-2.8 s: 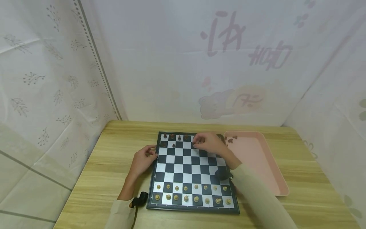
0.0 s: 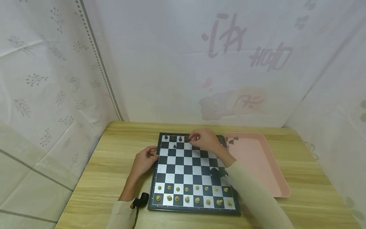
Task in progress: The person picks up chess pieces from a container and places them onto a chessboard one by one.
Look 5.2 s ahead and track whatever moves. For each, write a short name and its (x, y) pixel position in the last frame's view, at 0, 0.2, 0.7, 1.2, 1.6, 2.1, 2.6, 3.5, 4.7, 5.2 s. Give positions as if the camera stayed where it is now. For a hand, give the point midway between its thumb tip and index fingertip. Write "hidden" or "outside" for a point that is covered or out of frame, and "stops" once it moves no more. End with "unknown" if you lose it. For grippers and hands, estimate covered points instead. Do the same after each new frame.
dark brown chess pawn: (234, 139) (234, 139) (234, 139) (234, 139) (234, 140) (230, 140) (229, 141) (232, 140) (220, 138) (209, 140)
right hand: (197, 141) (205, 138) (226, 134) (236, 134) (240, 138) (238, 141) (237, 142) (239, 140) (228, 137) (216, 139)

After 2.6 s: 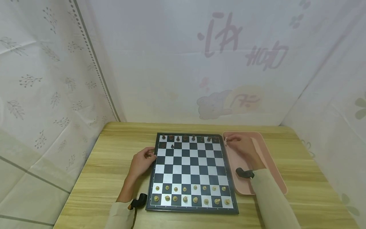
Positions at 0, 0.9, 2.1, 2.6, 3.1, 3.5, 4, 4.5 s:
dark brown chess pawn: (227, 141) (230, 139) (217, 137) (207, 139) (197, 142) (191, 143) (186, 145) (186, 146)
right hand: (234, 142) (236, 139) (225, 136) (214, 139) (204, 142) (197, 144) (193, 146) (192, 146)

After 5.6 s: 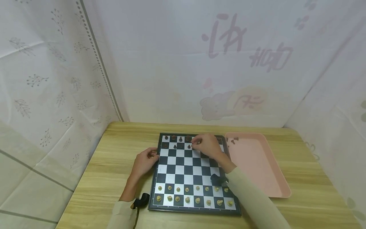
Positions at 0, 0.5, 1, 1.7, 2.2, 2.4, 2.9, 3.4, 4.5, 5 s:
dark brown chess pawn: (232, 141) hidden hidden (229, 143) (229, 143) (229, 144) (229, 144) (230, 142) (219, 141) (210, 141)
right hand: (199, 144) (216, 138) (234, 137) (237, 145) (236, 145) (236, 146) (235, 145) (237, 142) (226, 141) (217, 141)

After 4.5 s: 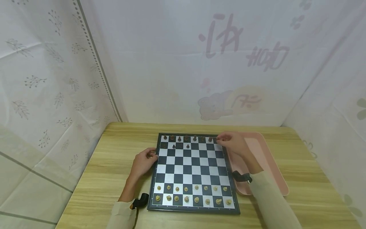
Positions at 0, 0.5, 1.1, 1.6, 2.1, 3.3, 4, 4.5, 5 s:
dark brown chess pawn: (217, 141) (209, 141) (199, 142) (196, 145) stops
right hand: (224, 140) (216, 140) (205, 142) (203, 146) (203, 147) (238, 136) (244, 138) stops

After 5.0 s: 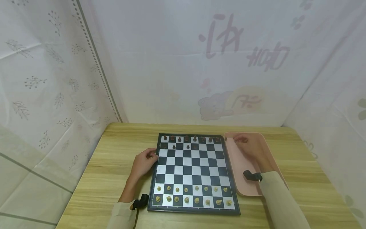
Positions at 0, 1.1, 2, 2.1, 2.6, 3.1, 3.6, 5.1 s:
dark brown chess pawn: (235, 141) (233, 140) (223, 139) (221, 139) (212, 140) (205, 143) (203, 146) (203, 147)
right hand: (242, 140) (241, 139) (230, 138) (229, 139) (219, 140) (213, 143) (210, 147) (238, 135)

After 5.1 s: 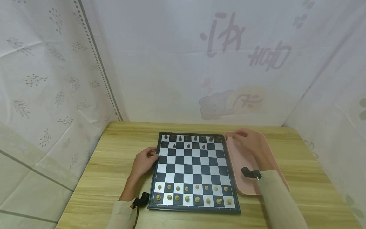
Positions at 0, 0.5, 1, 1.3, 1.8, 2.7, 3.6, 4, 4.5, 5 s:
dark brown chess pawn: (234, 138) (235, 137) (235, 138) (235, 139) (235, 140) (234, 140) (229, 141) (223, 141) (214, 142) (212, 145)
right hand: (239, 134) (244, 136) (244, 139) (244, 140) (244, 142) (241, 140) (235, 140) (230, 140) (222, 143) (219, 146)

